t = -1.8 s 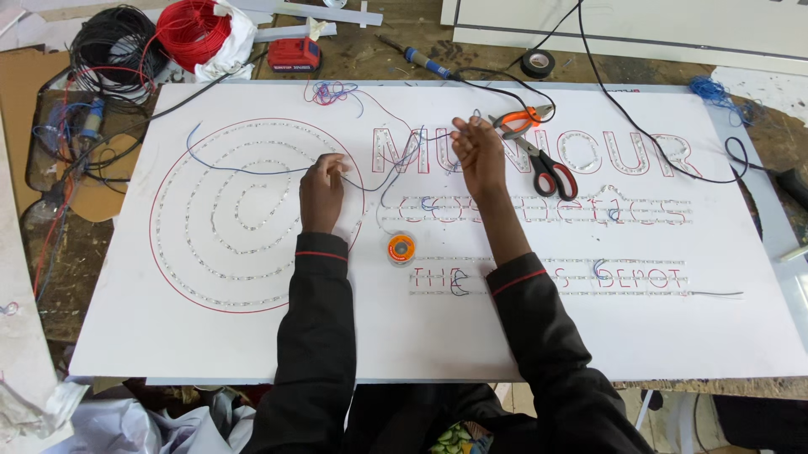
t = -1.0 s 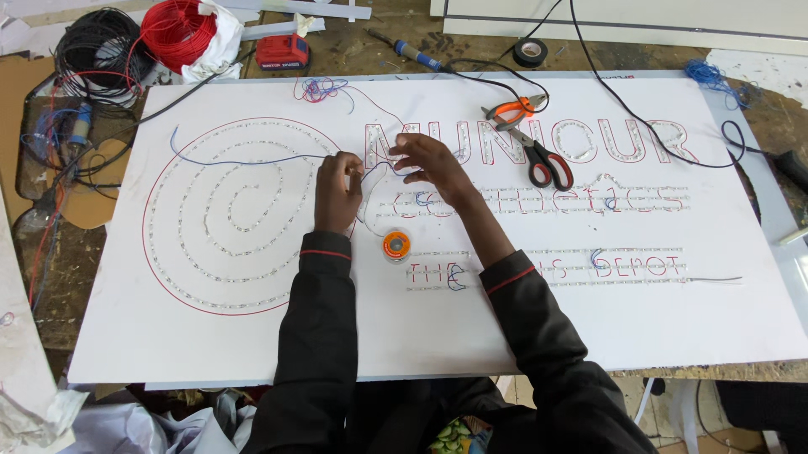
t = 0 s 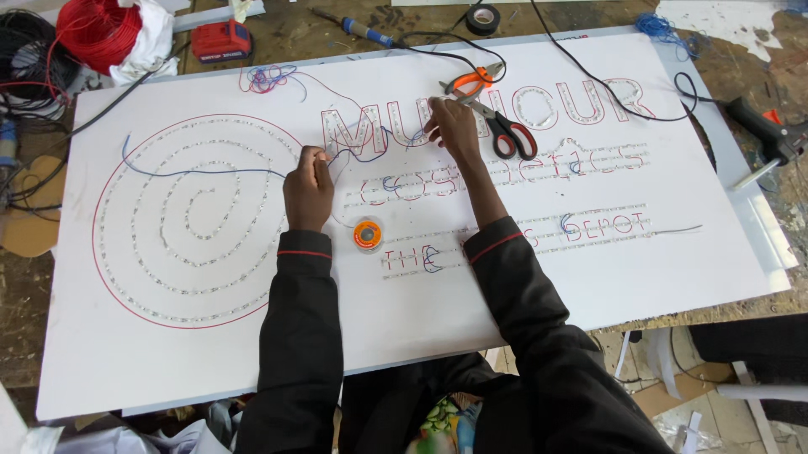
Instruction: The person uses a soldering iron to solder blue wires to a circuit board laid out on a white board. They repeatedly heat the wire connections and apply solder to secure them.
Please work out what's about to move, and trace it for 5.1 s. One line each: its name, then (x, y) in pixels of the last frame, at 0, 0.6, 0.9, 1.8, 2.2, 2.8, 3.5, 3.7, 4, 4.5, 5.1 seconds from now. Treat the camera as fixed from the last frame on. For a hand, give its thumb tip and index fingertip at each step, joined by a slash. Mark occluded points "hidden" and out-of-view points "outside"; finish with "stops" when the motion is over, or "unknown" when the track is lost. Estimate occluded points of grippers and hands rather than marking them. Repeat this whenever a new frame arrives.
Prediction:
orange-handled pliers: (475, 79) (476, 72) (467, 96) (394, 154) (386, 161) (378, 170) (380, 174) (387, 167) (396, 161) (391, 165) (383, 168)
long thin blue wire: (290, 174) (289, 177) (297, 182) (298, 175) (287, 175) (297, 179) (300, 179) (298, 180) (297, 178) (305, 173) (311, 181)
left hand: (320, 155)/(325, 156) (322, 152)/(327, 151) (332, 154)/(334, 152) (344, 153)/(350, 144) (320, 147)/(327, 140) (338, 151)/(343, 146) (344, 151)/(347, 146) (345, 154)/(351, 152) (348, 159)/(352, 163) (348, 164)/(359, 167) (356, 173)/(369, 169)
right hand: (429, 100)/(429, 119) (444, 80)/(470, 72) (477, 82)/(462, 89) (391, 183)/(385, 169) (387, 187)/(383, 169) (380, 190)/(381, 189) (382, 193)/(384, 193) (387, 187)/(391, 188) (392, 180)/(394, 185) (388, 184)/(388, 187) (379, 189)/(372, 177)

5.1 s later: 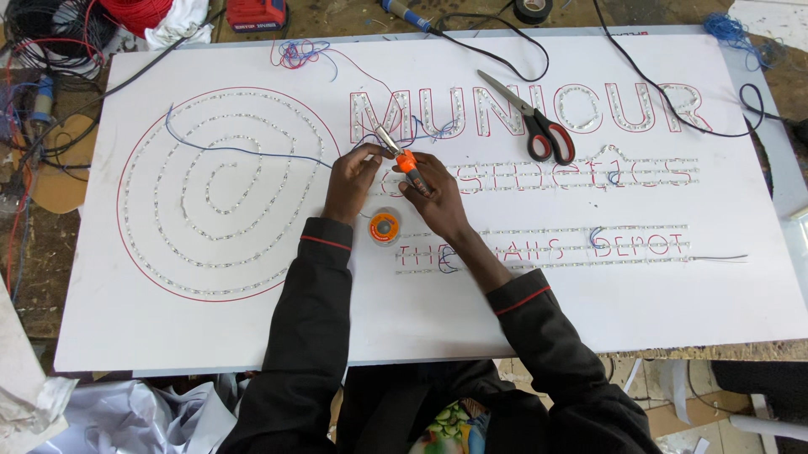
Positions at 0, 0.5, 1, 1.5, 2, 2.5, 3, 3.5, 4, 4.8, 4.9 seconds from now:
long thin blue wire: (331, 166) (326, 161) (324, 160) (324, 159) (332, 164) (326, 169) (330, 170) (320, 179) (319, 178) (312, 214) (311, 192)
left hand: (378, 162)/(392, 159) (380, 157)/(390, 159) (381, 156)/(388, 163) (382, 156)/(389, 165) (386, 158)/(395, 167) (383, 157)/(391, 157) (388, 158)/(394, 161) (389, 161)/(387, 164) (388, 162)/(381, 160) (369, 159)/(366, 161) (377, 158)/(372, 161)
right hand: (400, 181)/(393, 168) (398, 184)/(392, 176) (396, 184)/(396, 185) (398, 183)/(405, 186) (396, 180)/(406, 191) (399, 175)/(396, 176) (400, 180)/(412, 183) (408, 184)/(413, 180) (407, 185)/(411, 180) (401, 187)/(407, 187) (404, 185)/(410, 187)

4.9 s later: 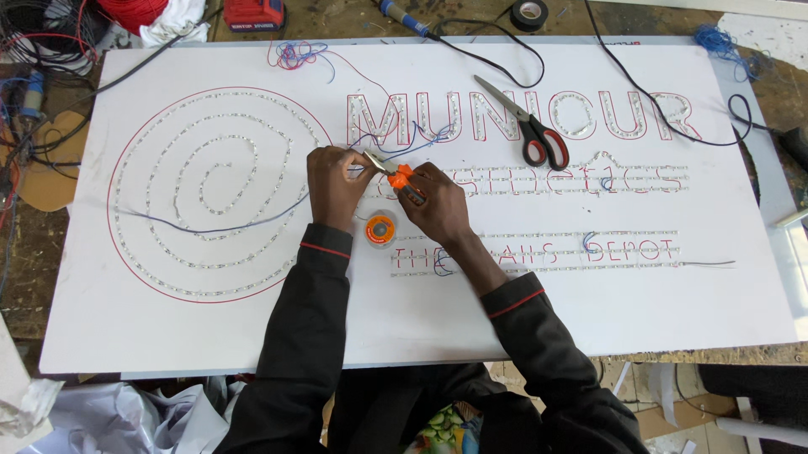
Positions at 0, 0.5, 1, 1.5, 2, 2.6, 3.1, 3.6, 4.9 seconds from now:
orange-handled pliers: (399, 178) (400, 177) (412, 165) (413, 161) (500, 139) (484, 141) (441, 151) (406, 170) (412, 178)
long thin blue wire: (307, 195) (314, 216) (294, 213) (322, 202) (351, 156) (342, 163) (336, 141) (336, 173) (340, 170)
left hand: (374, 162)/(369, 166) (382, 170)/(379, 172) (348, 141)/(351, 137) (390, 168)/(394, 144) (356, 164)/(353, 162) (380, 172)/(385, 168) (332, 142)/(343, 147) (376, 157)/(385, 163) (387, 166)/(399, 178)
right hand: (401, 190)/(406, 192) (398, 191)/(405, 193) (402, 178)/(407, 187) (396, 176)/(395, 177) (484, 138)/(480, 139) (464, 145)/(465, 145) (423, 161)/(425, 156) (402, 182)/(403, 178) (414, 193)/(419, 186)

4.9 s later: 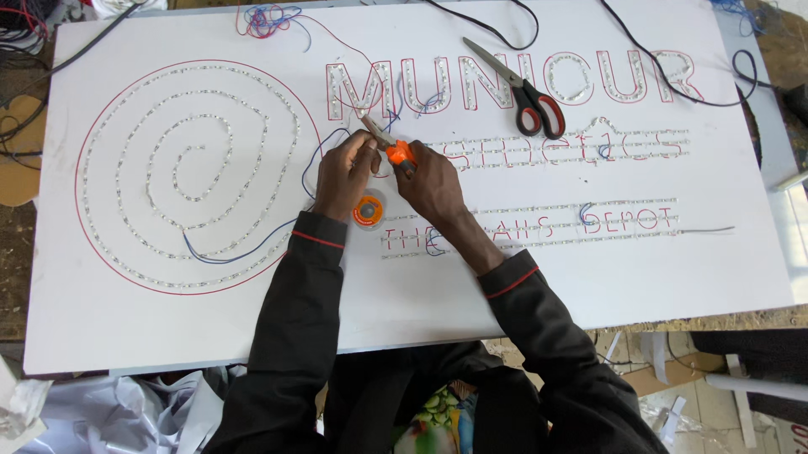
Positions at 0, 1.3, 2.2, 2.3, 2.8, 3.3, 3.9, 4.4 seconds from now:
orange-handled pliers: (399, 153) (398, 154) (403, 147) (401, 145) (400, 151) (400, 152) (431, 130) (412, 147)
long thin blue wire: (321, 148) (296, 177) (302, 184) (304, 184) (311, 167) (314, 159) (341, 135) (312, 159)
left hand: (371, 142)/(384, 153) (374, 144)/(376, 145) (378, 144)/(376, 145) (377, 141)/(375, 142) (378, 140)/(380, 138) (374, 143)/(378, 144) (325, 126)/(339, 138) (363, 139)/(367, 130)
right hand: (402, 169)/(407, 161) (403, 170)/(404, 152) (406, 158)/(401, 133) (407, 157)/(401, 132) (400, 162)/(403, 149) (403, 167)/(402, 146) (424, 140)/(429, 131) (408, 148)/(384, 158)

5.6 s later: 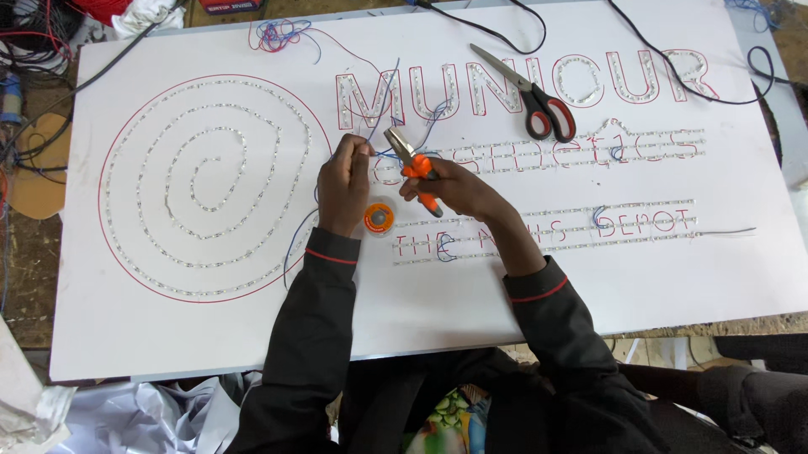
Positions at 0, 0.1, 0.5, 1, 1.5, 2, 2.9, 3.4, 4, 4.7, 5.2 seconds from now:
orange-handled pliers: (417, 168) (417, 171) (411, 172) (408, 170) (406, 168) (408, 166) (409, 168) (408, 171) (416, 170) (456, 139) (421, 162)
long thin blue wire: (321, 179) (324, 170) (330, 162) (328, 161) (328, 163) (333, 157) (331, 158) (330, 160) (363, 153) (332, 156) (350, 143)
left hand: (362, 147)/(371, 155) (370, 151)/(380, 160) (389, 162)/(389, 172) (384, 161)/(391, 167) (384, 156)/(388, 160) (383, 158)/(385, 157) (384, 157)/(387, 156) (385, 162)/(389, 158) (348, 143)/(358, 123) (400, 167)/(403, 162) (333, 148)/(346, 138)
right hand: (410, 184)/(404, 181) (414, 186)/(406, 183) (410, 186)/(401, 176) (406, 181)/(398, 170) (394, 172)/(392, 147) (400, 172)/(395, 147) (411, 176)/(402, 154) (410, 178)/(403, 158) (407, 166)/(391, 168) (432, 143)/(430, 141) (411, 177)/(404, 160)

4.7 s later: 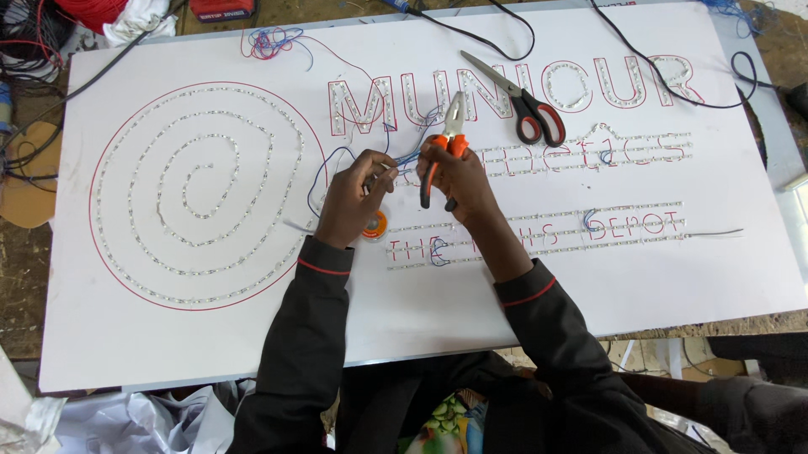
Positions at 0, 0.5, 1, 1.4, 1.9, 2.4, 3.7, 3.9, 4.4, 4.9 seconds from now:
orange-handled pliers: (448, 144) (414, 167) (404, 177) (402, 177) (403, 175) (402, 173) (398, 179) (397, 185) (397, 183) (404, 172)
long thin blue wire: (324, 161) (343, 148) (328, 159) (327, 159) (324, 163) (324, 164) (335, 152) (339, 150) (338, 149) (324, 162)
left hand: (392, 172)/(395, 167) (325, 154)/(339, 143) (368, 160)/(372, 159) (375, 164)/(381, 167) (376, 166)/(384, 171) (377, 168)/(383, 164) (371, 169)/(373, 167) (369, 167)/(372, 163) (369, 161)/(370, 163) (380, 160)/(380, 162)
right hand: (424, 148)/(422, 146) (404, 182)/(397, 164) (398, 192)/(396, 169) (396, 190)/(393, 163) (390, 186)/(390, 167) (396, 181)/(395, 153) (399, 188)/(393, 170) (397, 193)/(394, 181) (391, 193)/(388, 191) (396, 184)/(390, 178)

